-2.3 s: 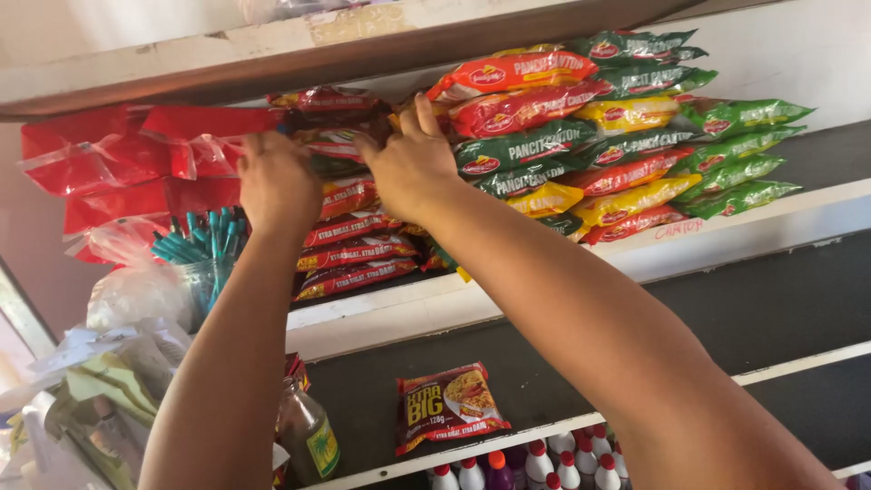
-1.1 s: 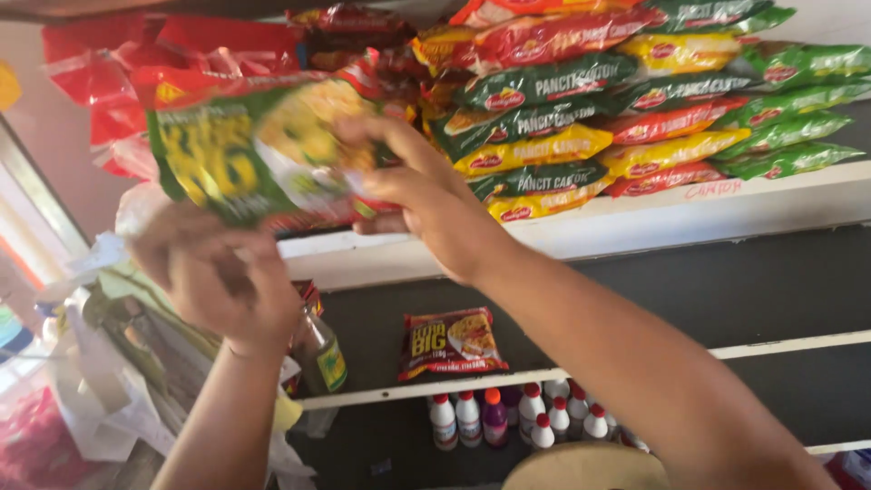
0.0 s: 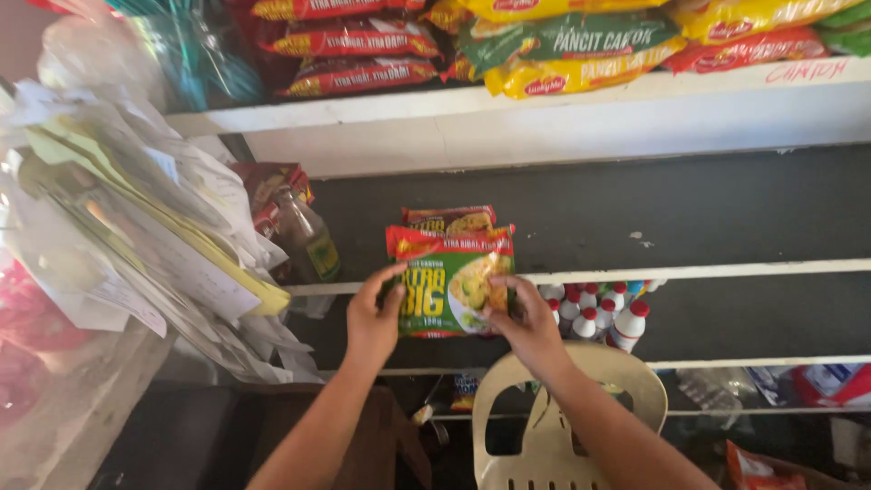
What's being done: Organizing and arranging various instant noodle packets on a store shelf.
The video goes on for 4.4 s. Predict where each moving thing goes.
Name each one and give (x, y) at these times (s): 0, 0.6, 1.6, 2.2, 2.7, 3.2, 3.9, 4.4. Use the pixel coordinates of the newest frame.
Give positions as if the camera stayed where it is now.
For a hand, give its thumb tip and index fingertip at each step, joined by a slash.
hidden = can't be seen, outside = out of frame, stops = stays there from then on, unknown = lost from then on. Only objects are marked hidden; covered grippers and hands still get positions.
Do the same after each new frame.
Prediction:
green Xtra Big noodle packet: (450, 283) (452, 225) (446, 226) (444, 223) (447, 231) stops
left hand: (402, 289)/(403, 268) (413, 227)/(414, 215) (399, 252)/(401, 233) (419, 250)/(410, 228) (405, 241)/(400, 226) (301, 8)/outside outside (312, 1)/outside
right hand: (487, 312)/(492, 285) (484, 243)/(485, 227) (480, 268)/(477, 224) (471, 253)/(475, 222) (470, 253)/(467, 223) (349, 57)/outside (356, 15)/outside (373, 39)/outside

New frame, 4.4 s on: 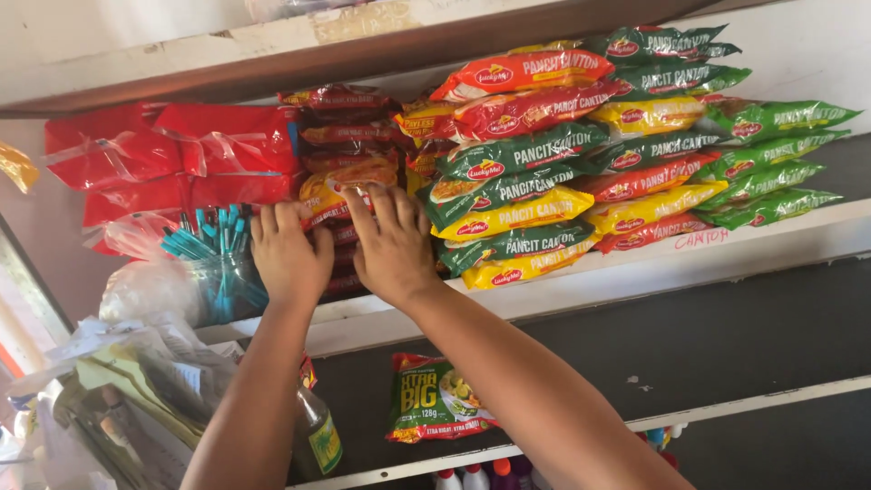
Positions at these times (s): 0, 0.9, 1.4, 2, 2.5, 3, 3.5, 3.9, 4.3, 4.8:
green Xtra Big noodle packet: (435, 399) (435, 399) (435, 399) (435, 399) (435, 399) (435, 399) (435, 399) (435, 399) (452, 362) (443, 363)
yellow Xtra Big noodle packet: (340, 192) (332, 191) (326, 193) (292, 235) (381, 371) (507, 386) (530, 366) (526, 368) (530, 368) (516, 365)
left hand: (317, 229)/(302, 213) (305, 217)/(277, 203) (294, 230)/(263, 210) (281, 312)/(284, 308) (348, 456)/(344, 471) (470, 415)/(471, 407) (485, 402)/(483, 393) (468, 388)/(462, 390) (473, 400)/(468, 369) (474, 398)/(461, 369)
right hand: (362, 247)/(348, 188) (363, 247)/(347, 216) (359, 247)/(358, 228) (361, 277)/(353, 263) (447, 415)/(466, 371) (536, 415)/(537, 383) (557, 371)/(559, 351) (561, 367)/(562, 351) (541, 387)/(544, 359) (518, 384)/(520, 358)

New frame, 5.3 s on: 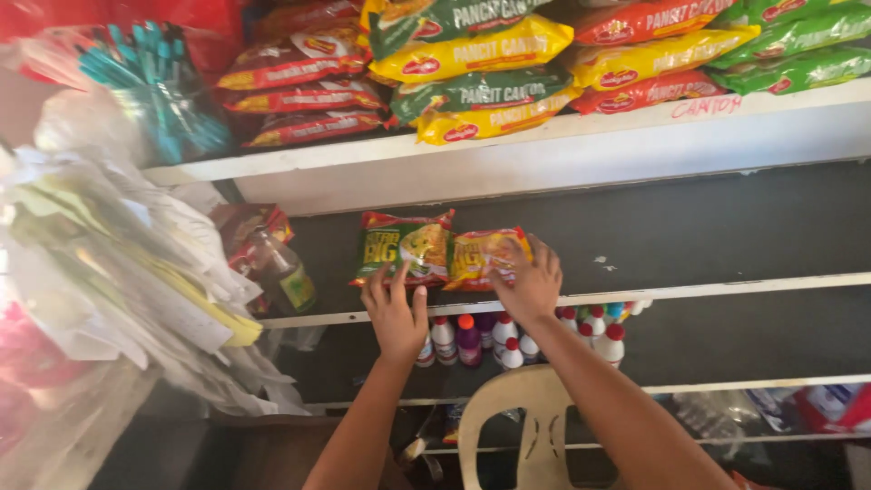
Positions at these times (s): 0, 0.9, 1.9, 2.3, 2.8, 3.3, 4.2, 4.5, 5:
green Xtra Big noodle packet: (404, 248) (392, 266) (392, 266) (392, 266) (392, 266) (392, 266) (392, 266) (398, 255) (407, 257)
yellow Xtra Big noodle packet: (487, 259) (481, 283) stops
maroon Xtra Big noodle packet: (295, 59) hidden (260, 72) (231, 57) (201, 94) (323, 272) (491, 262) (489, 261) (496, 253)
left hand: (421, 287)/(404, 264) (244, 65)/(224, 41) (230, 71)/(231, 69) (225, 90)/(206, 73) (211, 126)/(137, 91) (304, 289)/(250, 266) (476, 299)/(470, 267) (446, 310)/(433, 262) (434, 307)/(427, 272)
right hand: (491, 272)/(508, 238) (261, 110)/(220, 56) (276, 129)/(259, 92) (275, 129)/(258, 103) (289, 169)/(257, 140) (396, 316)/(404, 258) (535, 259)/(529, 250) (505, 299)/(516, 251) (507, 274)/(529, 252)

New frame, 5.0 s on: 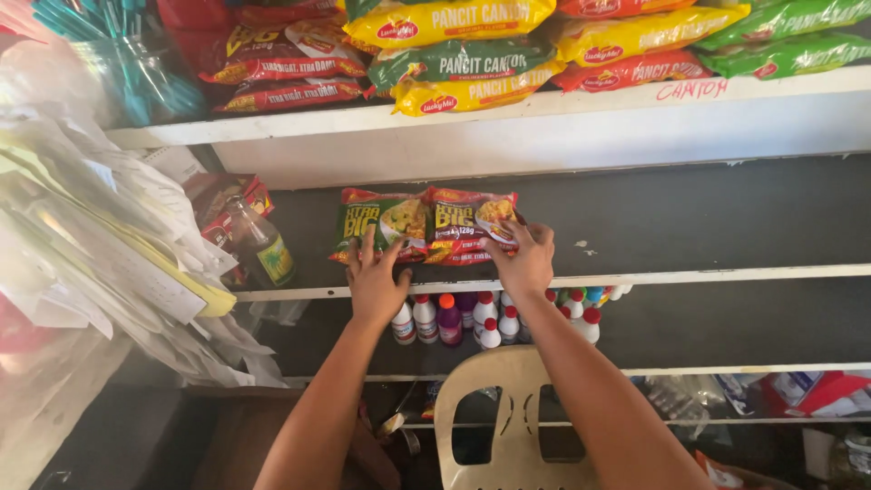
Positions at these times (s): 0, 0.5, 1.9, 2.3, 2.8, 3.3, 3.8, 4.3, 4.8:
green Xtra Big noodle packet: (382, 223) (381, 221) (351, 235) stops
maroon Xtra Big noodle packet: (472, 222) (470, 217) (452, 230) stops
maroon Xtra Big noodle packet: (286, 50) (286, 50) (262, 33) (256, 25) outside (151, 136) (387, 239) (468, 211) (464, 212)
left hand: (410, 275)/(404, 241) (401, 267)/(398, 237) (236, 27)/(209, 39) (241, 37)/(195, 5) (197, 56)/(150, 27) (170, 209)/(94, 204) (365, 263)/(341, 241) (441, 230)/(436, 212) (438, 232)/(431, 213)
right hand: (482, 244)/(505, 222) (475, 251)/(485, 217) (235, 74)/(229, 19) (229, 77)/(233, 24) (232, 99)/(212, 34) (263, 228)/(274, 157) (419, 303)/(429, 242) (494, 239)/(500, 209) (493, 248)/(504, 198)

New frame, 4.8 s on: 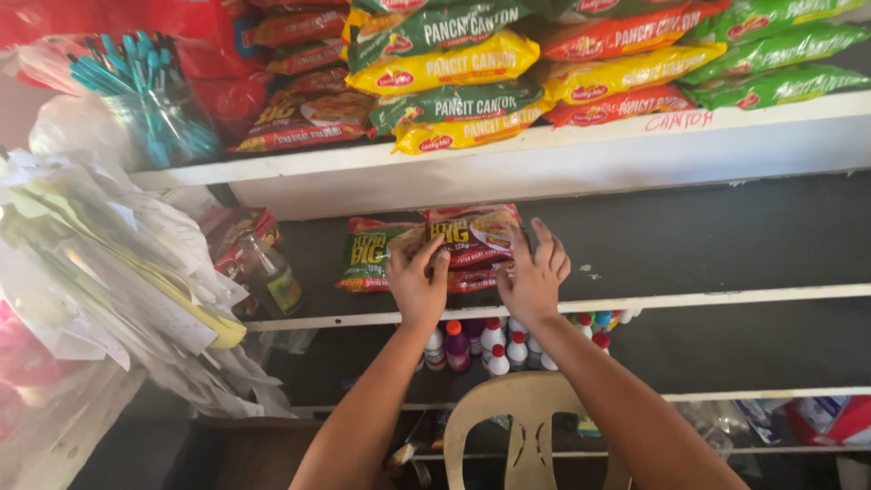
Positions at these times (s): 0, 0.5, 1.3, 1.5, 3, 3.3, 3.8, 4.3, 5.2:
yellow Xtra Big noodle packet: (470, 276) (470, 276) (470, 276) (470, 276) (470, 276) (470, 276) (470, 276) (470, 276) (420, 281)
maroon Xtra Big noodle packet: (472, 235) (468, 233) (468, 233) (468, 233) (468, 233) (468, 233) (468, 233) (468, 233) (446, 237)
maroon Xtra Big noodle packet: (305, 120) (305, 120) (291, 102) (298, 109) (272, 209) (357, 269) (374, 255) (373, 236) (364, 244)
left hand: (448, 255)/(441, 237) (358, 217)/(360, 201) (295, 143)/(263, 99) (283, 143)/(275, 103) (253, 275)/(255, 269) (331, 294)/(321, 280) (338, 284)/(331, 265) (325, 248)/(323, 238) (380, 293)/(380, 251)
right hand: (501, 269)/(511, 222) (406, 275)/(392, 244) (293, 148)/(268, 83) (293, 151)/(274, 89) (335, 248)/(293, 213) (398, 303)/(359, 272) (400, 286)/(369, 255) (392, 257)/(369, 227) (440, 301)/(423, 245)

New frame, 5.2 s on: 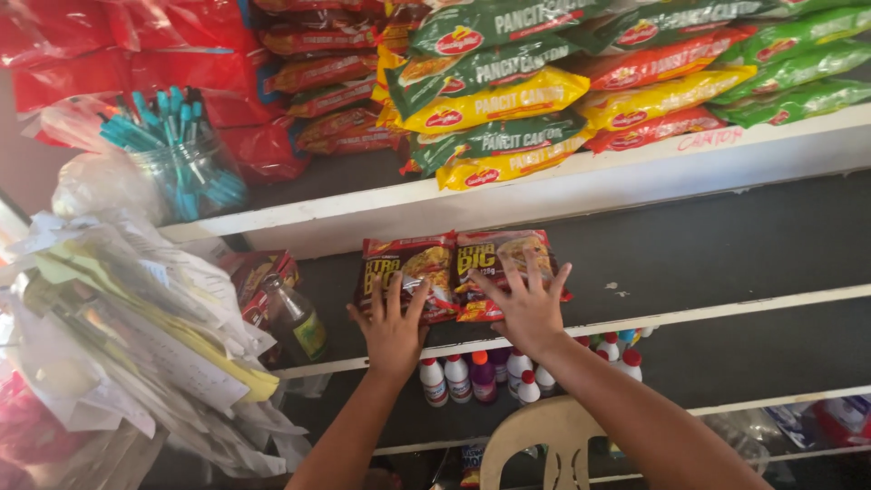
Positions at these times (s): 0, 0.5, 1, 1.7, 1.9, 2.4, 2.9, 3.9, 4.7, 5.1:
yellow Xtra Big noodle packet: (479, 312) (479, 313) (478, 305) (473, 288) (470, 288) (463, 292) (461, 285) (507, 290) stops
maroon Xtra Big noodle packet: (504, 264) (505, 267) (498, 269) (492, 253) (489, 250) (491, 258) (485, 251) (513, 240) stops
maroon Xtra Big noodle packet: (408, 275) (410, 277) (410, 275) (413, 261) (412, 257) (407, 264) (403, 259) (445, 255) stops
left hand: (424, 325)/(424, 281) (416, 316)/(428, 278) (425, 313)/(426, 271) (423, 294)/(421, 254) (424, 293)/(421, 250) (429, 299)/(437, 256) (417, 281)/(435, 253) (505, 283)/(515, 284) outside outside
right hand: (491, 331)/(472, 273) (498, 314)/(473, 274) (495, 309)/(468, 265) (490, 281)/(463, 249) (488, 277)/(462, 248) (478, 285)/(451, 258) (479, 287)/(452, 259) (543, 264)/(540, 252) (581, 12)/outside (582, 1)/outside

